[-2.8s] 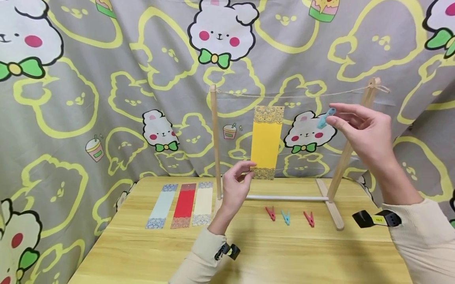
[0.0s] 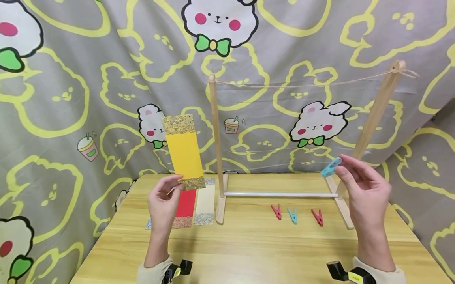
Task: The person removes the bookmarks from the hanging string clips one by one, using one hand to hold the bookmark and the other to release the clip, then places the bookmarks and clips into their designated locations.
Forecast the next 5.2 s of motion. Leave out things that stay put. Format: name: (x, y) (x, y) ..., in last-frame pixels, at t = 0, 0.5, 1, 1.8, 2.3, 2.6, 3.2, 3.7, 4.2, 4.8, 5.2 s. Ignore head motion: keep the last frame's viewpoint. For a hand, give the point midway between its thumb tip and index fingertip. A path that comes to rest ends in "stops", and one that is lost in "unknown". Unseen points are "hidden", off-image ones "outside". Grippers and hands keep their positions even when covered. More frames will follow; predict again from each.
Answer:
yellow bookmark: (184, 153) (171, 154) (157, 155) (151, 159) (149, 163) (148, 164) (139, 170) (137, 174) (135, 178) (132, 183) (132, 185)
blue clothespin: (331, 166) (328, 169) (325, 170) (308, 170) (301, 173) (296, 177) (289, 182) (281, 187) (274, 193) (267, 199) (262, 202)
left hand: (182, 182) (168, 182) (155, 182) (145, 185) (143, 187) (142, 188) (131, 194) (129, 197) (127, 200) (124, 204) (122, 208)
right hand: (342, 165) (342, 164) (336, 165) (318, 170) (309, 172) (304, 174) (295, 177) (287, 181) (279, 186) (269, 191) (263, 194)

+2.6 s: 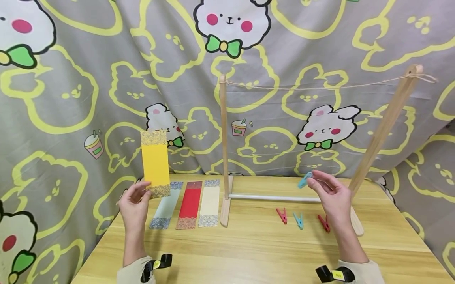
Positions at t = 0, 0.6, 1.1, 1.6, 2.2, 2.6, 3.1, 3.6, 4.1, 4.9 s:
yellow bookmark: (155, 164) (145, 169) (144, 173) (141, 178) (138, 182) (137, 184) (138, 190) (141, 196) (141, 200) (146, 205)
blue clothespin: (305, 181) (297, 186) (289, 190) (282, 196) (274, 202) (269, 205) (264, 209) (263, 212) (263, 215) (264, 215)
left hand: (148, 188) (137, 193) (135, 196) (133, 200) (130, 204) (127, 207) (128, 210) (129, 216) (126, 220) (129, 220)
right hand: (313, 178) (303, 181) (295, 184) (287, 189) (276, 194) (270, 197) (263, 201) (259, 205) (260, 209) (261, 209)

